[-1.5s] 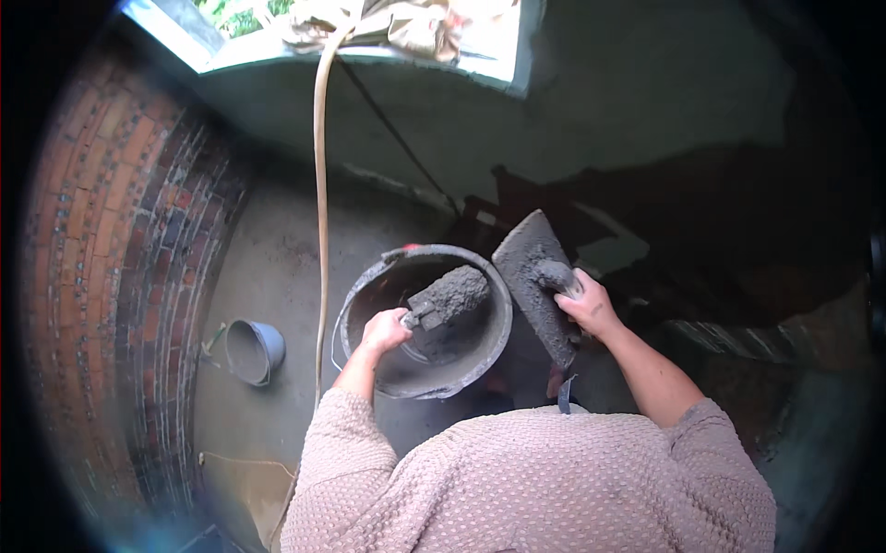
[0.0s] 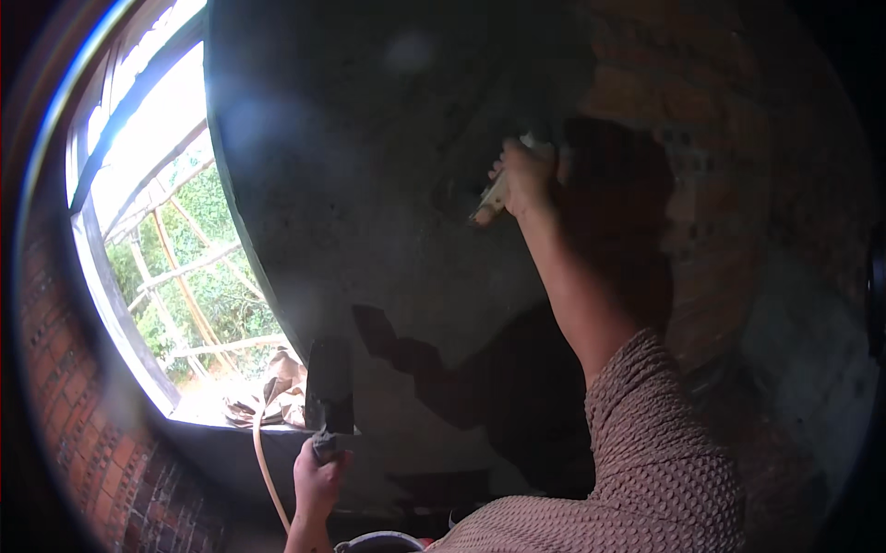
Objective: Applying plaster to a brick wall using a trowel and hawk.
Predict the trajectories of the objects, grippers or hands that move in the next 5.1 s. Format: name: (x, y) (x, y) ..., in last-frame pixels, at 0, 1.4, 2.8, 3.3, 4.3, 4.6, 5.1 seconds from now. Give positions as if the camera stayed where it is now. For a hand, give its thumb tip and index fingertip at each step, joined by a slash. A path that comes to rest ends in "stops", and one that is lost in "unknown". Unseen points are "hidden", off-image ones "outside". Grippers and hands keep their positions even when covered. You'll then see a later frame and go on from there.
narrow masonry trowel: (330, 405) (387, 390) (318, 479) (354, 455) (398, 506) (386, 509) (384, 519)
wide rectangular plastering trowel: (507, 173) (490, 410) (443, 154) (379, 117) (448, 300) (434, 165) (317, 245)
left hand: (344, 456)/(334, 444) (398, 467)/(395, 444) (339, 526)/(339, 523) (378, 504)/(377, 503) (415, 527)/(413, 534) (403, 540)/(401, 550) outside
right hand: (508, 146)/(510, 145) (473, 415)/(459, 405) (420, 129)/(429, 136) (347, 136)/(353, 130) (428, 314)/(438, 290) (423, 138)/(425, 146) (293, 231)/(298, 228)

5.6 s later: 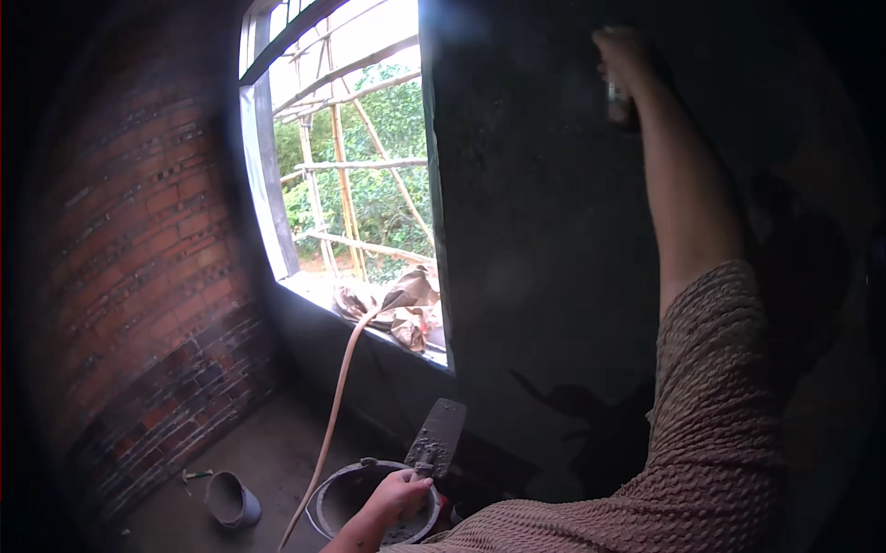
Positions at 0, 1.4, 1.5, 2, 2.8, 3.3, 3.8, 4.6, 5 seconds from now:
narrow masonry trowel: (432, 449) (343, 497) (348, 495) (380, 496) (391, 482) (438, 446) (571, 350) (470, 374) (437, 397)
wide rectangular plastering trowel: (619, 72) (470, 484) (457, 486) (437, 481) (456, 461) (531, 455) (651, 401) (706, 172) (592, 153)
left hand: (426, 483)/(422, 490) (344, 509)/(339, 510) (347, 506)/(344, 509) (372, 504)/(364, 503) (373, 494)/(368, 493) (404, 461)/(403, 460) (564, 397)/(560, 379) (455, 410)/(455, 408) (423, 438)/(420, 438)
right hand: (551, 71)/(554, 77) (477, 496)/(485, 488) (462, 497)/(470, 490) (443, 483)/(450, 480) (460, 469)/(467, 465) (545, 455)/(542, 447) (685, 404)/(677, 388) (712, 150)/(712, 150) (578, 131)/(592, 132)

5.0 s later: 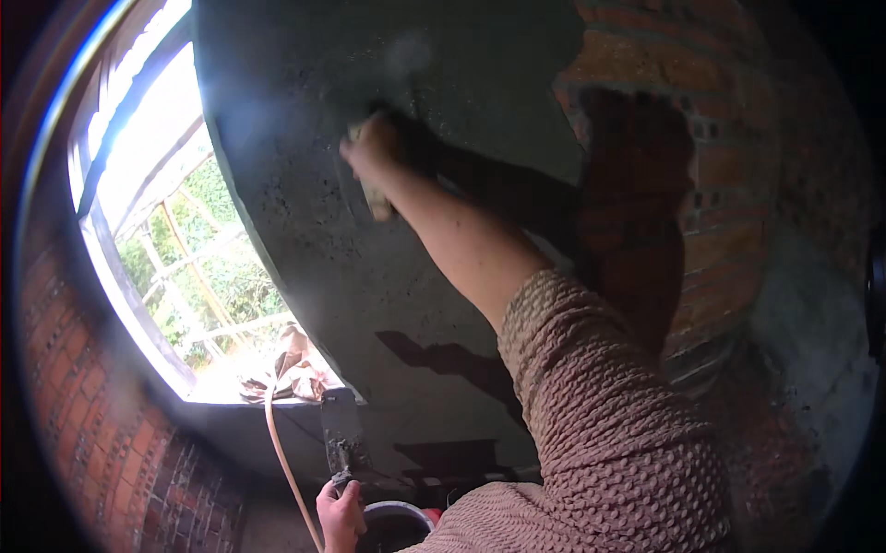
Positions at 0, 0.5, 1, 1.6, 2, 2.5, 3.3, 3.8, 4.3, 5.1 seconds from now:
narrow masonry trowel: (342, 445) (341, 470) (341, 486) (336, 504) (310, 543) (338, 521) (351, 515) (336, 522) (360, 512) (335, 529)
wide rectangular plastering trowel: (371, 159) (480, 107) (356, 236) (319, 187) (416, 218) (380, 281) (462, 282) (484, 210) (354, 285) (425, 285)
left hand: (352, 486)/(351, 487) (351, 508)/(352, 510) (355, 527)/(356, 530) (345, 536)/(349, 540) outside outside (360, 548)/(362, 552) (345, 552)/outside (365, 547)/outside outside
right hand: (349, 146)/(365, 139) (460, 78)/(470, 80) (353, 229)/(361, 212) (309, 204)/(320, 189) (400, 220)/(413, 198) (369, 302)/(367, 290) (442, 279)/(459, 264) (470, 193)/(473, 185) (340, 301)/(340, 291) (407, 277)/(415, 256)

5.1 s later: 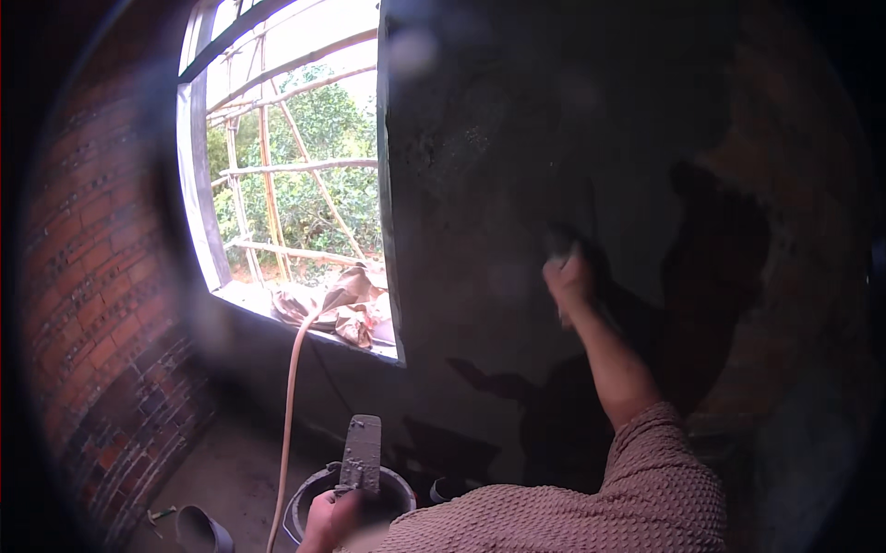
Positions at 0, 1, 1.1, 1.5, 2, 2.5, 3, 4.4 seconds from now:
narrow masonry trowel: (359, 465) (336, 472) (341, 467) (364, 472) (354, 487) (358, 476) (369, 465) (347, 517)
wide rectangular plastering trowel: (566, 267) (570, 174) (548, 171) (479, 286) (549, 104) (491, 315) (591, 252) (416, 470)
left hand: (350, 498)/(353, 506) (335, 501)/(337, 509) (338, 497)/(340, 504) (357, 505)/(360, 512) (349, 517)/(354, 523) (351, 506)/(354, 514) (358, 496)/(360, 503) (345, 522)/(339, 525)
right hand: (554, 254)/(568, 240) (556, 150)/(564, 151) (536, 147)/(541, 146) (456, 289)/(459, 280) (521, 119)/(524, 119) (475, 310)/(470, 296) (571, 250)/(581, 233) (423, 479)/(428, 473)

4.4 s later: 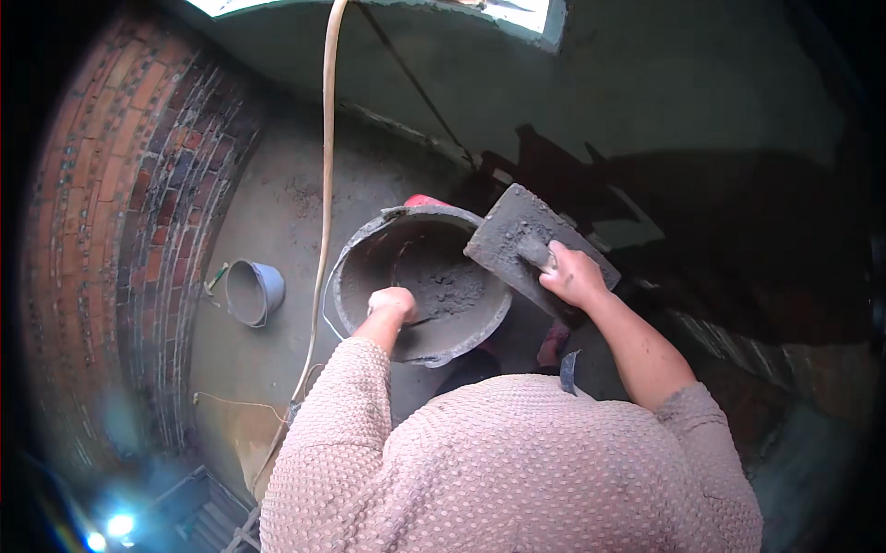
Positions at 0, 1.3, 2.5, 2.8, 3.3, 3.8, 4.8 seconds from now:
narrow masonry trowel: (411, 307) (439, 229) hidden (862, 379) (831, 462) hidden (784, 401)
wide rectangular plastering trowel: (539, 254) (659, 241) hidden hidden hidden (846, 379) hidden
left hand: (407, 319)/(398, 320) (402, 287)/(399, 274) (824, 437)/(833, 407) (758, 503)/(760, 491) outside/(710, 551) unknown
right hand: (549, 278)/(558, 264) (674, 277)/(684, 266) unknown

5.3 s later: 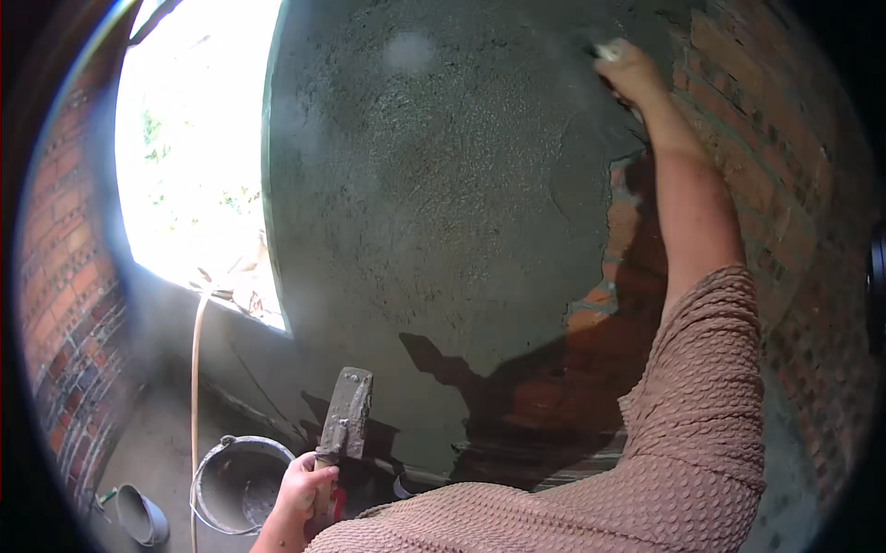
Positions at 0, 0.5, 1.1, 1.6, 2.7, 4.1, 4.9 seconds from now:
narrow masonry trowel: (345, 426) (374, 412) (362, 353) (396, 320) (234, 417) (297, 430) (237, 457)
wide rectangular plastering trowel: (609, 72) (633, 257) (500, 394) (495, 373) (533, 229) (584, 305) (513, 81)
left hand: (332, 472)/(333, 463) (350, 452)/(352, 445) (330, 408)/(338, 393) (347, 372)/(351, 339) (241, 478)/(239, 460) (293, 486)/(292, 476) (245, 504)/(247, 499)
right hand: (598, 66)/(602, 56) (626, 241)/(629, 242) (494, 415)/(497, 403) (493, 380)/(505, 350) (522, 225)/(529, 226) (579, 299)/(580, 296) (498, 66)/(498, 70)

